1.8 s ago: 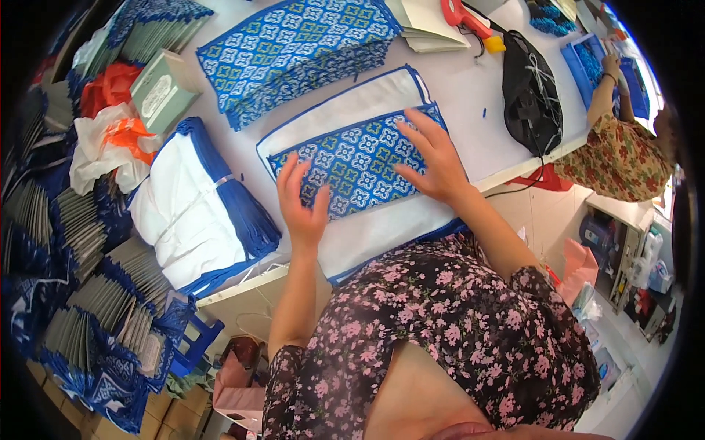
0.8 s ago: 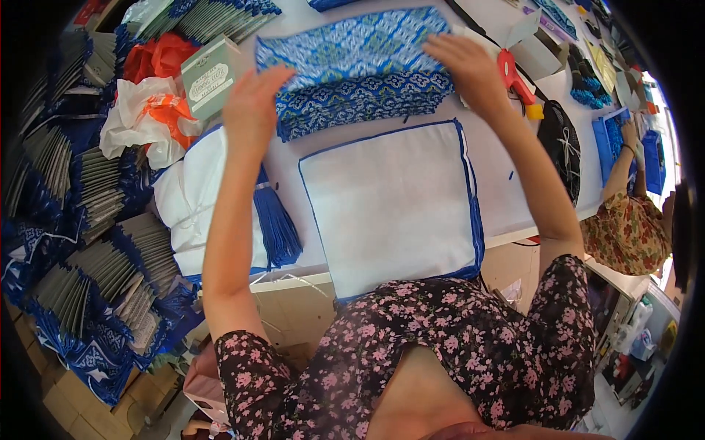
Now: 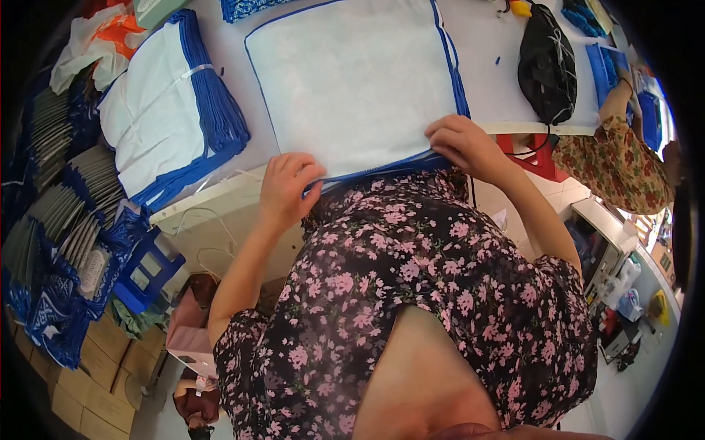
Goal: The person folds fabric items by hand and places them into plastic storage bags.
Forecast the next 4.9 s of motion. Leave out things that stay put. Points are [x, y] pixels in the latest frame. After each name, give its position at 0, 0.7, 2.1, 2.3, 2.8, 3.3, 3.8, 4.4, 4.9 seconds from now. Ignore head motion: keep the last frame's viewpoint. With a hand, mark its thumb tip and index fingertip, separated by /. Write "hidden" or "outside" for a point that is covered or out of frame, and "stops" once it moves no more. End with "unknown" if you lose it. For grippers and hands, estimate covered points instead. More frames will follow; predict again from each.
blue patterned cloth with white back: outside [333, 26] [333, 26] [333, 26] [333, 26] [333, 26] [333, 26] hidden hidden
blue patterned cloth with white back: [355, 88] [354, 84] [334, 236] [325, 296] [399, 182] [405, 153] [421, 11] stops
blue patterned cloth with white back: hidden hidden [413, 167] [413, 167] [413, 167] [413, 167] [413, 167] [413, 167] [393, 85]
left hand: [318, 187]/[320, 176] [279, 166]/[283, 160] [321, 224]/[304, 198] [317, 271]/[301, 257] [370, 194]/[358, 174] [347, 192]/[359, 179] [277, 17]/outside [346, 203]/[347, 191] [335, 170]/[341, 152]
right hand: [439, 151]/[439, 146] [469, 146]/[460, 136] [425, 178]/[442, 169] [364, 266]/[374, 252] [432, 174]/[439, 142] [466, 164]/[453, 150] [516, 21]/[500, 3] [454, 209]/[456, 196] [458, 162]/[457, 154]

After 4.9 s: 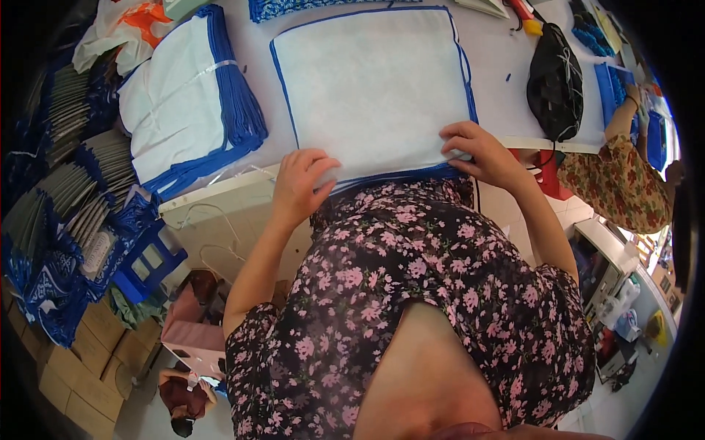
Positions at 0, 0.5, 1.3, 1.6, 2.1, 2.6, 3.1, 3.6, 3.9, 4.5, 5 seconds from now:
blue patterned cloth with white back: [374, 93] [362, 65] [385, 91] [392, 114] [401, 143] [404, 143] [413, 177] [410, 290] [418, 200] [419, 191] [412, 162]
left hand: [330, 183]/[333, 165] [309, 155]/[314, 139] [301, 161]/[303, 155] [308, 163]/[310, 158] [306, 120]/[296, 117] [312, 126]/[290, 120] [375, 174]/[367, 149] [394, 282]/[382, 273] [394, 206]/[372, 190] [404, 196]/[385, 181] [379, 207]/[380, 185]
right hand: [454, 160]/[453, 153] [454, 134]/[456, 126] [475, 154]/[470, 143] [480, 156]/[482, 150] [484, 106]/[490, 105] [489, 108]/[496, 107] [489, 140]/[494, 136] [470, 250]/[476, 244] [474, 158]/[481, 155] [438, 185]/[449, 154] [456, 181]/[447, 163]

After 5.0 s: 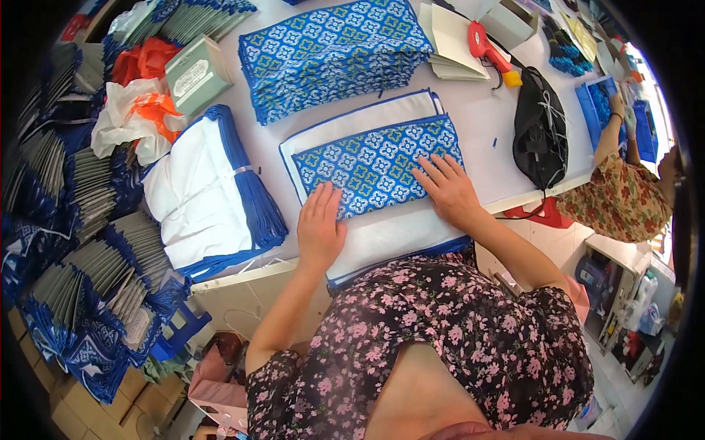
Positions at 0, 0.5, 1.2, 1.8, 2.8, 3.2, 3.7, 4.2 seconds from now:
blue patterned cloth with white back: [377, 167] outside [302, 16] stops
blue patterned cloth with white back: [388, 229] [388, 229] [388, 229] [311, 120] [337, 162] [342, 159] [363, 163] [351, 151]
left hand: [337, 221]/[337, 192] [231, 12]/outside [294, 241]/[287, 223] [260, 227]/[260, 219] [234, 161]/[225, 157] [257, 169]/[228, 146] [334, 175]/[310, 136] [310, 222]/[306, 185]
right hand: [431, 193]/[419, 169] [477, 3]/outside [431, 223]/[429, 205] [433, 165]/[422, 155] [414, 88]/[421, 83] [418, 89]/[425, 84] [385, 155]/[382, 104] [424, 184]/[406, 146]

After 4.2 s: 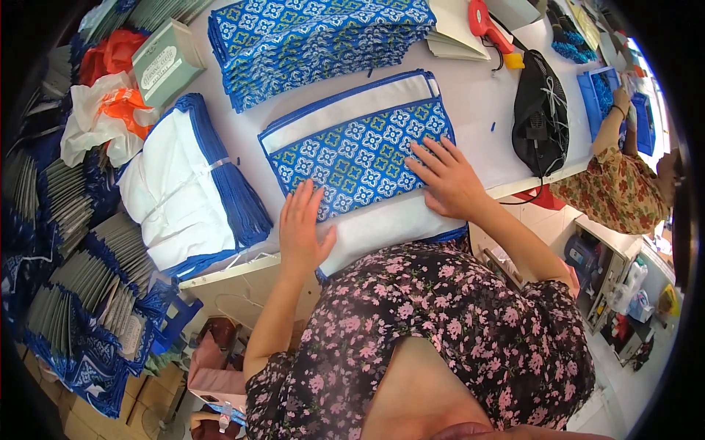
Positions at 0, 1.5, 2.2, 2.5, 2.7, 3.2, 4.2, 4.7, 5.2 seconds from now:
blue patterned cloth with white back: [361, 159] [321, 3] outside outside outside outside outside outside outside
left hand: [326, 222]/[323, 190] [240, 13]/outside [244, 17]/[237, 1] outside outside outside outside outside unknown
right hand: [425, 189]/[409, 157] outside outside outside outside outside outside outside outside

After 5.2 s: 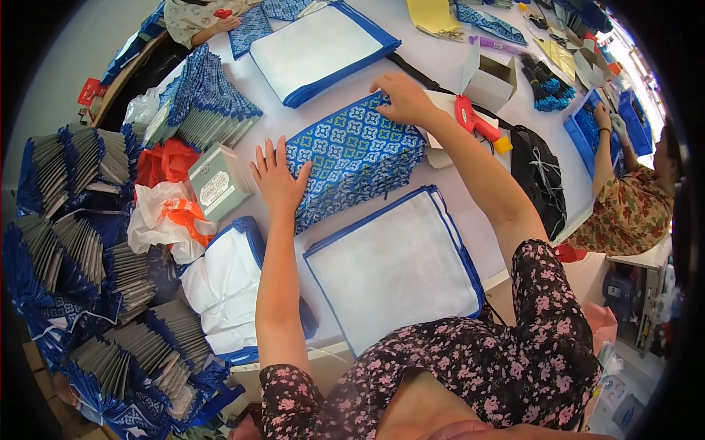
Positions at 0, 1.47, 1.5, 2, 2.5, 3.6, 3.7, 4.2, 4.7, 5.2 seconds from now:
blue patterned cloth with white back: [348, 143] [369, 128] stops
blue patterned cloth with white back: [391, 268] [391, 268] [391, 268] [382, 244] [382, 214] [401, 212] [408, 234] [417, 248] [408, 256] [412, 248]
right hand: [380, 110]/[375, 95] [377, 145]/[377, 121] [376, 144]/[377, 118] [427, 300]/[424, 286] [437, 275]/[439, 267] [486, 253]/[487, 247] [493, 264]/[493, 258] [471, 193]/[472, 189] [463, 198]/[466, 191] [463, 197]/[466, 190]

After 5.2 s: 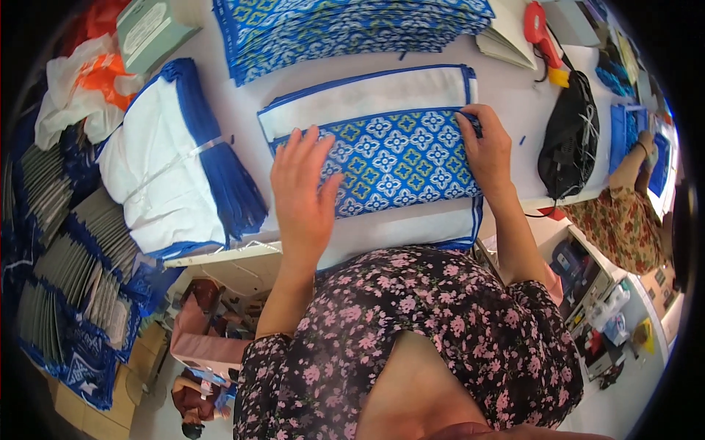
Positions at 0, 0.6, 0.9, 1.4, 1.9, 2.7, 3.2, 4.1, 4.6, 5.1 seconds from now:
blue patterned cloth with white back: [380, 163] [415, 197] [412, 180] [406, 161] [420, 97] [366, 21] stops
blue patterned cloth with white back: [394, 227] [394, 227] [394, 227] [394, 227] [394, 227] [394, 227] [380, 144] [388, 147] [392, 166] [391, 170]
left hand: [330, 172]/[314, 140] [382, 205]/[365, 168] [379, 188]/[363, 152] [362, 205]/[354, 167] [297, 90]/[311, 70] [304, 182]/[311, 149] [340, 244]/[348, 231] [314, 212]/[317, 203] [297, 154]/[279, 139] [299, 157]/[274, 142]
right hand: [458, 118]/[464, 111] [470, 148]/[477, 142] [414, 180]/[423, 136] [432, 193]/[431, 152] [484, 81]/[471, 62] [459, 189]/[461, 167] [466, 184]/[465, 178] [480, 187]/[481, 179] [473, 120]/[474, 116] [474, 123]/[478, 117]

